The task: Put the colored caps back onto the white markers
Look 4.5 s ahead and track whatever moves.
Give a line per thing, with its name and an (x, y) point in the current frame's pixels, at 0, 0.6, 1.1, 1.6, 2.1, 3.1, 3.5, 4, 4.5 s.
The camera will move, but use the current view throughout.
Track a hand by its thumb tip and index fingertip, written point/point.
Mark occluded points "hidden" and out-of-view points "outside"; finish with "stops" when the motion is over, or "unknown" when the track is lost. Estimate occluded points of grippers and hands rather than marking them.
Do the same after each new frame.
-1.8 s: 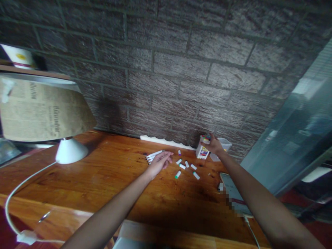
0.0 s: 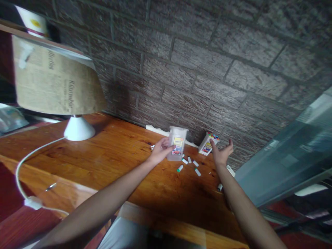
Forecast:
plastic tub full of colored markers: (208, 144) (214, 144) (223, 148) stops
empty clear plastic tub: (177, 144) (176, 145) (182, 146) (200, 138) (206, 143) stops
white cap with dark green end: (198, 172) (198, 172) (198, 172) (198, 172) (198, 172) (198, 172) (198, 172) (193, 164) (190, 163)
white marker cap: (196, 163) (196, 163) (196, 163) (196, 163) (196, 163) (192, 160) (191, 158) stops
left hand: (177, 147)/(173, 141) (177, 149)/(173, 143) (181, 154)/(177, 143) (179, 152)/(177, 146) (178, 156)/(170, 162) (176, 154)/(172, 159) (180, 167)/(179, 164) (180, 166)/(178, 166) (181, 168)/(181, 170)
right hand: (210, 141)/(227, 140) (207, 148)/(221, 146) (201, 153)/(214, 145) (198, 138)/(209, 133) (207, 149)/(214, 142) unknown

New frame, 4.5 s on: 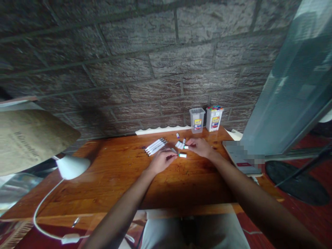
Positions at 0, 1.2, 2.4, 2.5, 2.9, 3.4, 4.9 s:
white marker: hidden hidden (165, 146) (166, 147) (168, 149) (167, 149) (174, 151)
white cap with dark green end: (186, 147) (178, 148) (178, 148) (178, 148) (178, 148) (178, 150) hidden
left hand: (177, 157)/(179, 158) (170, 150)/(170, 146) (167, 145)/(166, 140) (167, 145)/(167, 140) (168, 146)/(168, 141) (169, 147)/(167, 144) (173, 152)/(173, 148)
right hand: (189, 147)/(185, 146) (186, 148)/(184, 146) (184, 154)/(180, 152) (185, 153)/(181, 150) (184, 153)/(181, 151) (182, 154)/(179, 155) (176, 154)/(174, 153)

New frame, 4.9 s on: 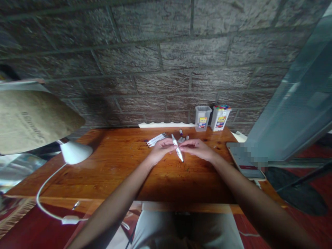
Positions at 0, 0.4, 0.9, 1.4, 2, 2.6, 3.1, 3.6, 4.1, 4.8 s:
white marker: (177, 147) (182, 144) (189, 133) (196, 134) (197, 136) (197, 137) (194, 135) (195, 139) (192, 140) (199, 132)
white cap with dark green end: hidden (180, 151) (178, 152) (177, 145) stops
left hand: (177, 148)/(177, 144) (176, 148)/(180, 146) (178, 154)/(182, 152) (178, 149)/(179, 147) (177, 149)/(178, 145) (177, 148)/(180, 146) (177, 147)/(177, 143) stops
right hand: (180, 151)/(177, 149) (183, 147)/(184, 144) (188, 139)/(186, 137) (192, 131)/(193, 138) (187, 137)/(188, 137) (187, 138)/(185, 135) (185, 140)/(186, 142) (183, 141)/(183, 141) (182, 143)/(181, 143) (193, 133)/(190, 137)

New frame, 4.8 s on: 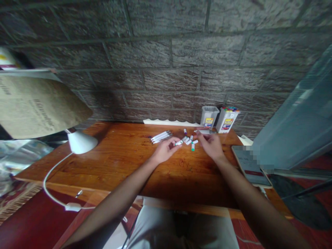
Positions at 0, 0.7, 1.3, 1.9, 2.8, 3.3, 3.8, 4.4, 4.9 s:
white marker: (204, 131) (198, 136) (211, 129) (197, 138) (205, 131) (198, 138) (206, 131) (194, 138) (197, 136)
left hand: (181, 146)/(181, 143) (181, 146)/(182, 142) (180, 144)/(180, 140) (182, 146)/(182, 143) (181, 146)/(183, 143) (182, 147)/(183, 144) (185, 149)/(185, 148) (183, 149)/(184, 145) (184, 148)/(184, 144)
right hand: (198, 132)/(195, 136) (189, 140)/(187, 139) (203, 130)/(201, 132) (188, 141)/(186, 140) (198, 132)/(198, 134) (190, 140)/(188, 139) (198, 133)/(197, 132) (187, 142)/(186, 140) (192, 137)/(191, 135)

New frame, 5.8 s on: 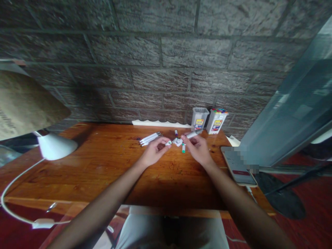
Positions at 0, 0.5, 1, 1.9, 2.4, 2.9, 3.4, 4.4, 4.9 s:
white marker: (189, 136) (193, 134) (193, 134) (193, 136) (195, 134) (196, 134) (195, 135) (191, 137) (190, 138)
white cap with dark green end: (169, 143) (170, 144) (168, 148) hidden hidden (174, 148) (175, 146) (171, 148) (186, 153)
left hand: (171, 147)/(171, 143) (172, 149)/(172, 142) (172, 152)/(172, 146) (178, 159)/(181, 152) (181, 153)/(181, 151) (176, 151)/(178, 148) (175, 148)/(177, 147) (176, 150)/(175, 148) (182, 154)/(182, 152)
right hand: (182, 138)/(182, 137) (186, 136)/(184, 135) (186, 136)/(185, 138) (188, 135)/(191, 143) (190, 133)/(192, 141) (190, 133)/(194, 142) (188, 134)/(193, 143) (185, 137)/(187, 144) (184, 138)/(184, 144)

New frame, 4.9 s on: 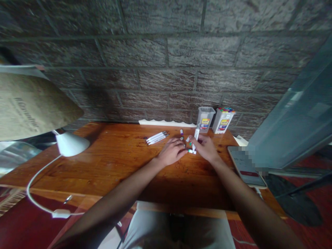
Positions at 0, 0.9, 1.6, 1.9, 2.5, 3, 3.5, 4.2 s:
left hand: (188, 152)/(188, 151) (183, 146)/(185, 140) (185, 147)/(183, 144) (185, 148)/(184, 144) stops
right hand: (190, 137)/(190, 143) (194, 133)/(193, 139) (192, 135)/(191, 135) (188, 140)/(187, 138) (190, 138)/(188, 135) (190, 137)/(190, 137) (187, 142)/(186, 139) (190, 138)/(191, 136)

